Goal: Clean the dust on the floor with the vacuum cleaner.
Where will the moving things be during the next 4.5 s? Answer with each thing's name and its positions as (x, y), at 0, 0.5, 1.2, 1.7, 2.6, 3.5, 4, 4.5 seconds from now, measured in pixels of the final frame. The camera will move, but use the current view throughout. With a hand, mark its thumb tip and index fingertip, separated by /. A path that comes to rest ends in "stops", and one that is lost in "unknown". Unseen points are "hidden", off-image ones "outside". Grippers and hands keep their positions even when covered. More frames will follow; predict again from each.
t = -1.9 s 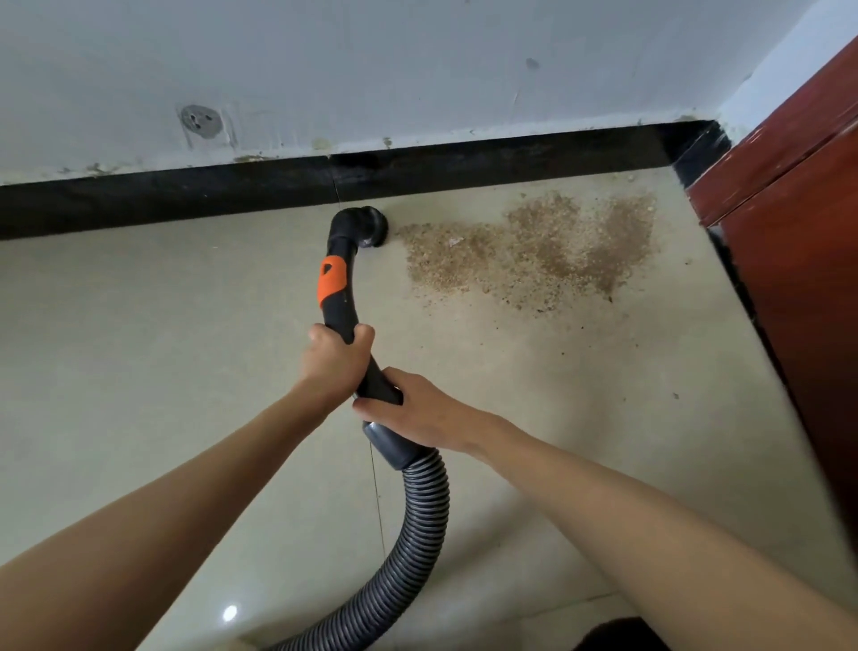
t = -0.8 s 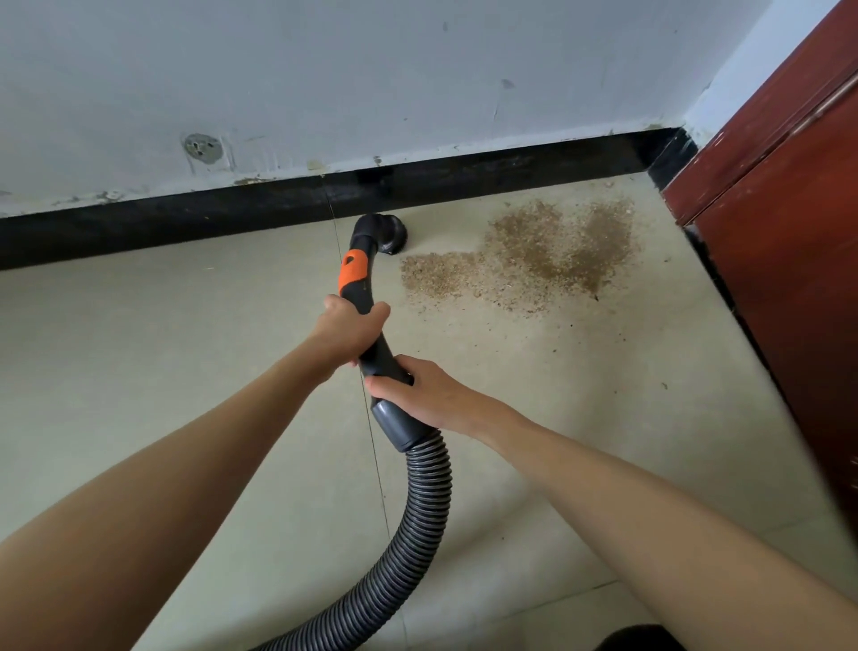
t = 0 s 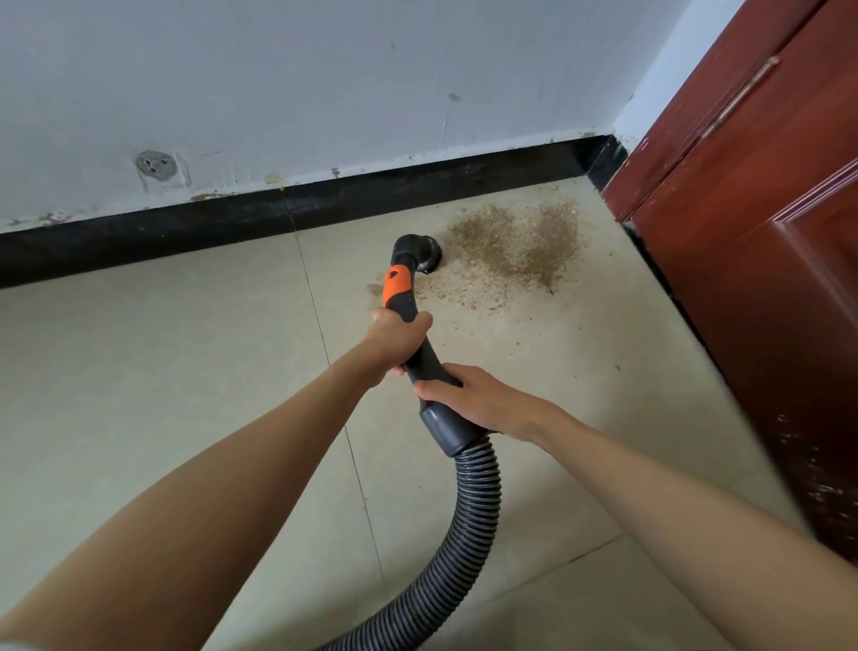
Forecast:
black vacuum hose wand with orange slider and brush nozzle: (404, 307) (289, 80) hidden hidden hidden hidden hidden hidden
left hand: (425, 319)/(403, 326) (179, 152)/(172, 126) unknown
right hand: (411, 387)/(419, 396) (225, 184)/(232, 200) unknown

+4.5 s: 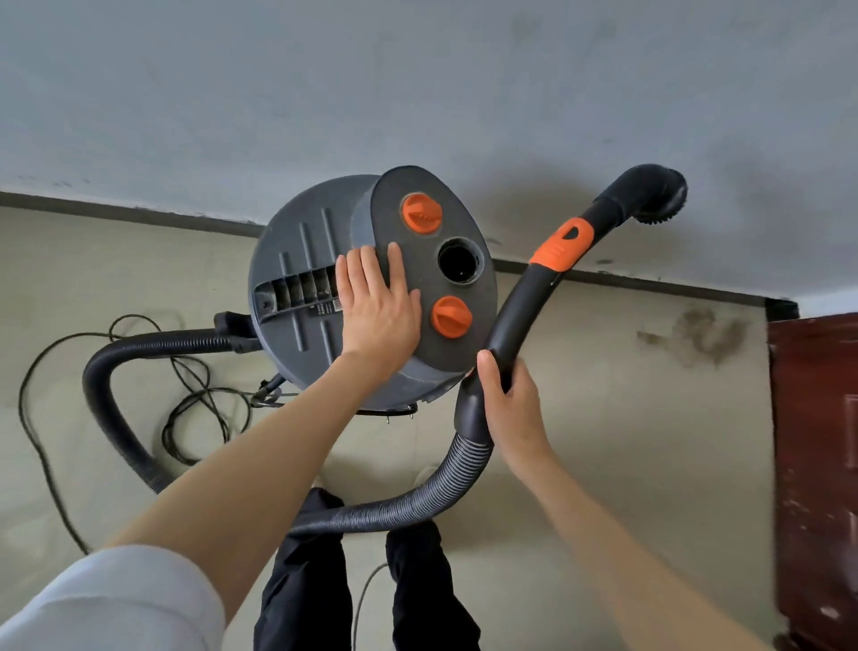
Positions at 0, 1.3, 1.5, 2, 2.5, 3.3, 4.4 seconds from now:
black vacuum hose wand with orange slider and brush nozzle: (527, 298) outside hidden hidden outside outside (675, 383)
grey canister vacuum cleaner with orange knobs: (373, 289) (575, 355) stops
left hand: (409, 296)/(383, 269) outside unknown
right hand: (480, 350)/(481, 357) outside unknown

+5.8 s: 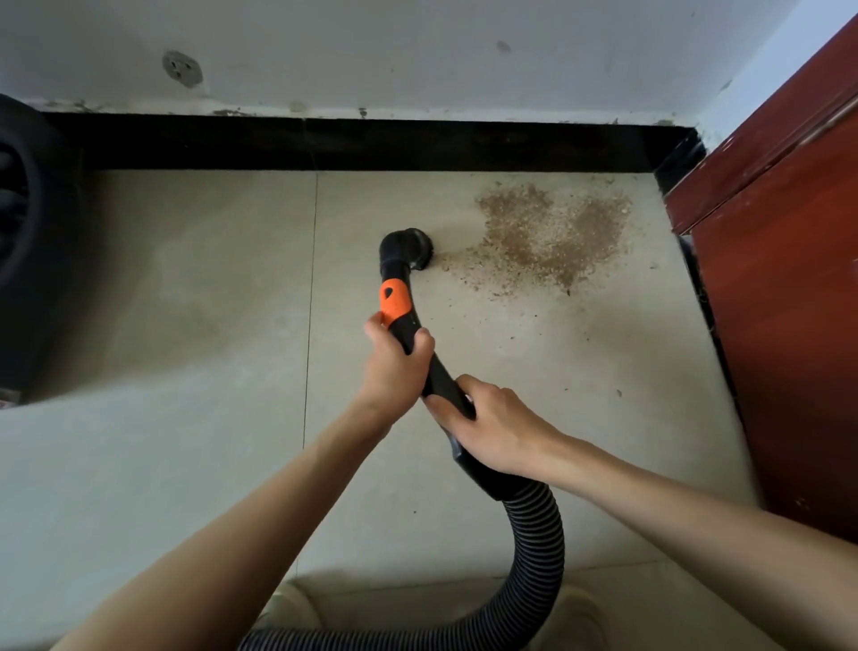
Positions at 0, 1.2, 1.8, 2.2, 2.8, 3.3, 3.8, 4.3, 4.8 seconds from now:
black vacuum hose wand with orange slider and brush nozzle: (406, 332) (440, 353) (412, 374) (365, 418) (448, 399) (409, 442) (395, 482) (413, 504) (397, 375)
left hand: (420, 326)/(394, 313) (457, 348)/(429, 336) (406, 329)/(376, 298) (355, 371)/(327, 355) (455, 359)/(427, 334) (405, 393)/(371, 369) (389, 429)/(353, 414) (409, 448)/(379, 432) (397, 319)/(362, 290)
right hand: (424, 394)/(452, 415) (459, 416)/(485, 446) (420, 416)/(449, 443) (378, 470)/(403, 462) (437, 438)/(468, 448) (402, 485)/(435, 481) (391, 529)/(428, 521) (402, 559)/(444, 544) (398, 417)/(419, 444)

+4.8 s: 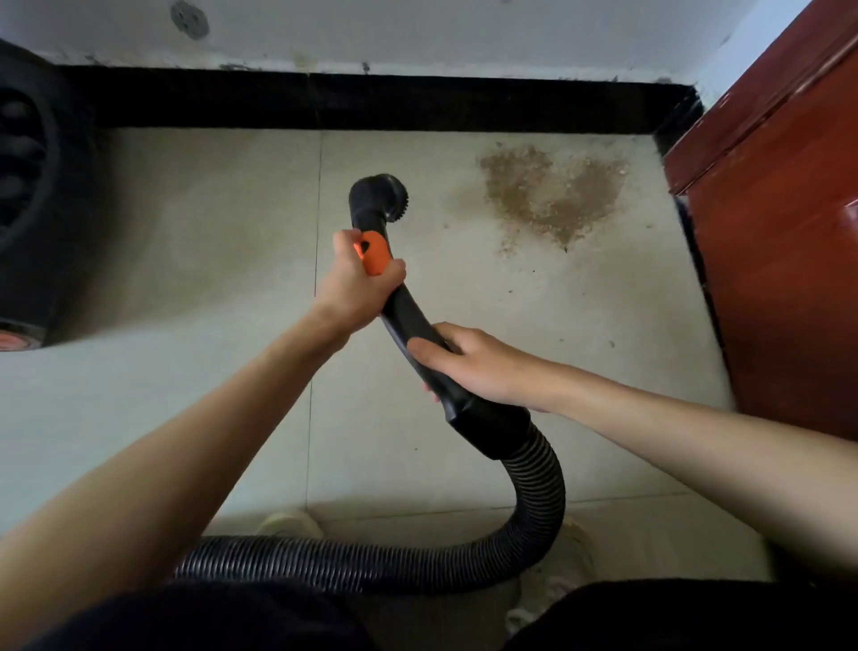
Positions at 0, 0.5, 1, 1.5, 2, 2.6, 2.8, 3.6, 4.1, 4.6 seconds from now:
black vacuum hose wand with orange slider and brush nozzle: (399, 306) (345, 219) (282, 376) (288, 415) (275, 443) (278, 490) (275, 459) (335, 320) (428, 153) (442, 198)
left hand: (400, 255)/(366, 231) (380, 186)/(385, 105) (318, 356)/(313, 313) (321, 404)/(321, 359) (311, 427)/(313, 384) (315, 481)/(328, 436) (315, 448)/(317, 406) (374, 294)/(372, 250) (469, 64)/(448, 22) (435, 128)/(401, 117)
right hand: (400, 339)/(420, 367) (450, 133)/(452, 123) (438, 326)/(426, 293) (482, 378)/(464, 328) (487, 381)/(469, 338) (500, 368)/(476, 331) (498, 364)/(476, 327) (469, 330)/(462, 290) (425, 264)/(422, 264) (461, 272)/(476, 268)

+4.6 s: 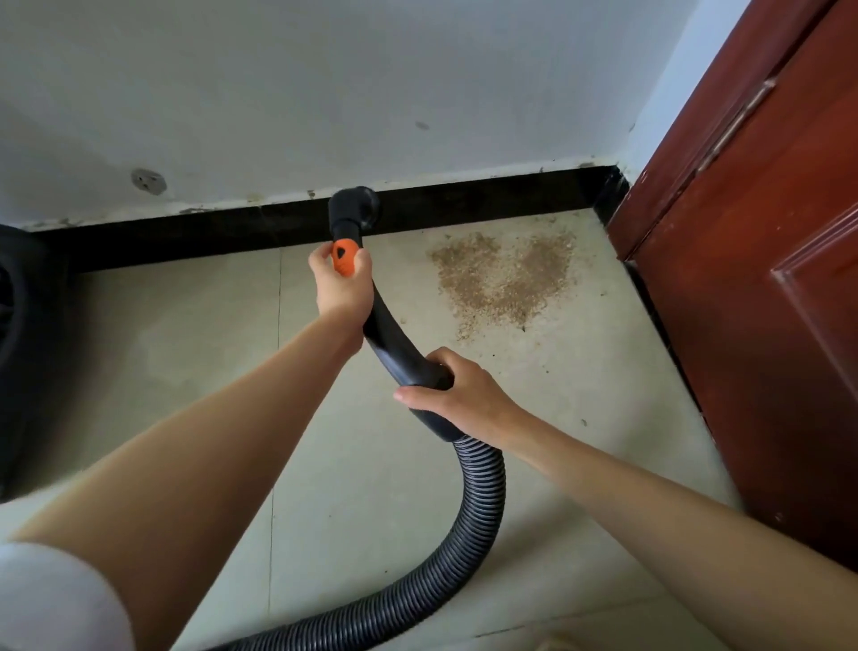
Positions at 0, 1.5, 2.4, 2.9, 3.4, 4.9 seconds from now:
black vacuum hose wand with orange slider and brush nozzle: (373, 315) (581, 270) (605, 279) (456, 289) (443, 300) (553, 272)
left hand: (361, 252)/(332, 243) (594, 273)/(555, 248) (611, 284)/(585, 253) (466, 287)/(433, 275) (446, 303)/(427, 301) (555, 266)/(531, 248)
right hand: (393, 391)/(414, 379) (605, 342)/(608, 343) (607, 348)/(615, 360) (498, 364)/(509, 367) (483, 376)/(502, 381) (567, 349)/(577, 354)

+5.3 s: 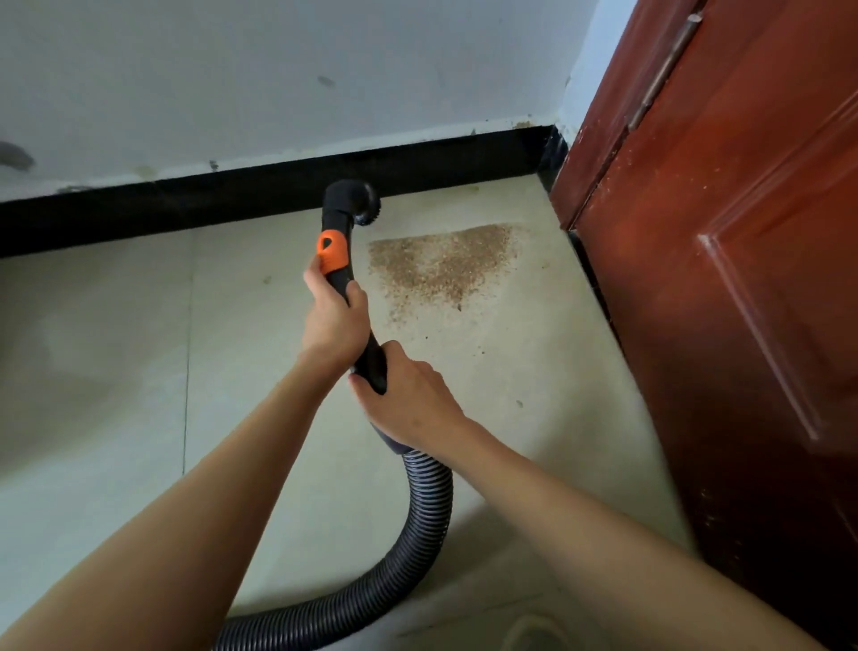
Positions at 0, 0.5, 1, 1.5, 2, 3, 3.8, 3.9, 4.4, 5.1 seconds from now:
black vacuum hose wand with orange slider and brush nozzle: (342, 282) (362, 305) (485, 283) (524, 270) (538, 281) (374, 333) (508, 308) (511, 310) (528, 288) (534, 256)
left hand: (351, 284)/(325, 258) (369, 306)/(345, 284) (491, 286)/(465, 262) (527, 273)/(508, 249) (542, 283)/(522, 251) (382, 333)/(354, 310) (515, 310)/(491, 284) (517, 312)/(493, 285) (534, 288)/(512, 266) (539, 256)/(523, 233)
right hand: (348, 370)/(374, 374) (368, 381)/(395, 391) (483, 354)/(500, 368) (512, 337)/(527, 353) (512, 351)/(528, 367) (386, 413)/(414, 423) (503, 383)/(519, 396) (504, 386)/(520, 399) (516, 357)/(535, 371) (517, 317)/(532, 334)

